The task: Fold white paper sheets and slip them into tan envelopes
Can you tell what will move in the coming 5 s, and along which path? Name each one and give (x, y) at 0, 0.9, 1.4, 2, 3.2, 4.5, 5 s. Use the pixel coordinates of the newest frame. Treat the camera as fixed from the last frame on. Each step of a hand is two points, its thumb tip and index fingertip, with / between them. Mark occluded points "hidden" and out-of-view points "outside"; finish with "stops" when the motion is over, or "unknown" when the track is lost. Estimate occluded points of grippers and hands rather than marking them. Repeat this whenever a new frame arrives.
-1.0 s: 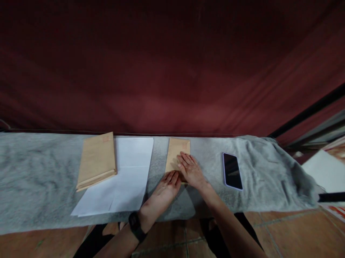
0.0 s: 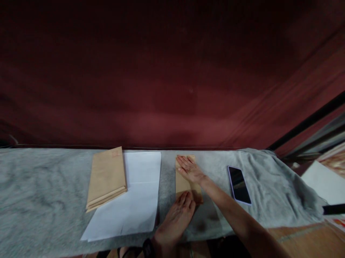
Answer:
left hand: (185, 210)/(194, 201) (190, 217)/(200, 210) (188, 212)/(194, 199) (186, 208)/(193, 197) (182, 200)/(188, 194) (196, 179)/(198, 169) (200, 195)/(201, 182)
right hand: (179, 170)/(176, 159) (185, 173)/(180, 163) (185, 172)/(182, 162) (189, 196)/(183, 186) (194, 199)/(186, 190) (193, 200)/(197, 175) (196, 197)/(198, 176)

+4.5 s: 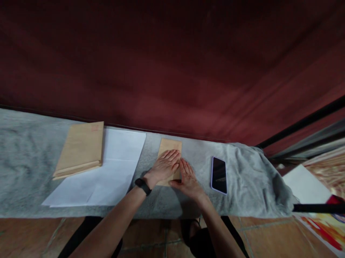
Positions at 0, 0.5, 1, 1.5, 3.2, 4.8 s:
left hand: (177, 165)/(181, 156) (177, 180)/(181, 168) (175, 197)/(180, 178) (170, 194)/(175, 177) (170, 166)/(168, 159) (169, 162)/(174, 153)
right hand: (170, 183)/(179, 162) (174, 182)/(180, 162) (176, 181)/(180, 162) (179, 182)/(180, 163) unknown

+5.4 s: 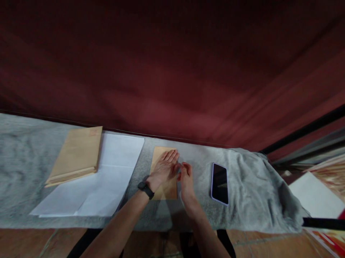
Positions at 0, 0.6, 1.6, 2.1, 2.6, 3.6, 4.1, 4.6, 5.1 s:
tan envelope: (164, 172) (163, 172) (163, 172) (163, 172) (163, 172) (163, 172) (163, 172) (164, 173) (170, 178)
left hand: (177, 165)/(179, 156) (179, 183)/(180, 169) (180, 224)/(182, 195) (174, 247)/(180, 207) (172, 252)/(179, 211) (170, 244)/(178, 211) (171, 238)/(176, 214) (152, 181)/(152, 171) (163, 188)/(166, 173)
right hand: (183, 166)/(181, 164) (189, 166)/(188, 165) (170, 172)/(166, 165) (166, 168)/(168, 156) (161, 183)/(158, 171) (160, 173)/(162, 160) (155, 194)/(150, 184) (178, 177)/(175, 174) (182, 172)/(180, 172)

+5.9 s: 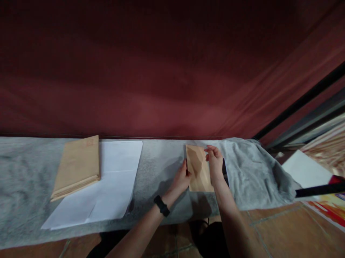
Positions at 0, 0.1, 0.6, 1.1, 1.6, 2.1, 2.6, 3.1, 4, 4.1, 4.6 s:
stack of tan envelopes: (78, 166) (78, 166) (78, 166) (78, 166) (78, 166) (78, 166) (58, 168) stops
left hand: (192, 175)/(192, 161) (189, 175)/(189, 161) (144, 172)/(146, 161) (133, 172)/(141, 162) (129, 170)/(138, 160) (126, 166)/(128, 156) (92, 168)/(97, 160) (130, 174)/(120, 166) (122, 178)/(122, 168) stops
right hand: (209, 151)/(208, 148) (204, 153)/(201, 149) (167, 175)/(161, 167) (167, 176)/(161, 167) (166, 175)/(160, 167) (166, 173)/(161, 166) (166, 173)/(162, 166) (166, 175)/(162, 167) (167, 171)/(170, 161) stops

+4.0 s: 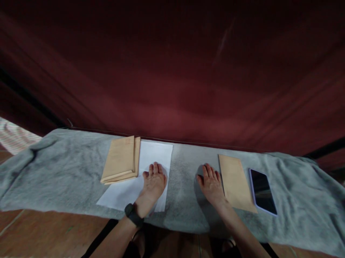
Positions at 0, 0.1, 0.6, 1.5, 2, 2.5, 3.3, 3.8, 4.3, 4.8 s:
white paper sheet: (148, 175) (148, 175) (148, 175) (152, 178) (186, 178) (190, 178) stops
left hand: (161, 175)/(160, 166) (161, 177)/(160, 166) (162, 177)/(162, 168) (165, 170)/(166, 172) (191, 172)/(193, 171) (198, 191)/(195, 177) (186, 181)/(182, 168) (184, 182)/(177, 168) (193, 187)/(192, 172) (196, 189)/(196, 175)
right hand: (200, 176)/(203, 167) (200, 176)/(202, 167) (201, 178)/(202, 168) (185, 183)/(180, 175) (200, 174)/(196, 171) (210, 178)/(210, 167) (197, 180)/(200, 168) (204, 181)/(211, 168) (200, 182)/(202, 169) (231, 172)/(237, 161)

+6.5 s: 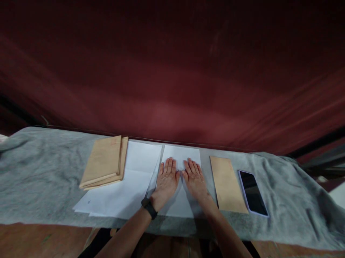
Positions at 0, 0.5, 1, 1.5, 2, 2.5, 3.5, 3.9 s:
left hand: (176, 173)/(174, 162) (178, 181)/(176, 167) (179, 188)/(179, 173) (179, 184)/(172, 169) (178, 193)/(183, 177) (183, 193)/(186, 177) (177, 192)/(173, 176) (177, 192)/(175, 176)
right hand: (184, 173)/(185, 162) (185, 172)/(186, 162) (185, 172)/(186, 162) (191, 170)/(194, 160) (180, 187)/(180, 173) (186, 184)/(187, 171) (193, 190)/(198, 175) (194, 189)/(200, 174)

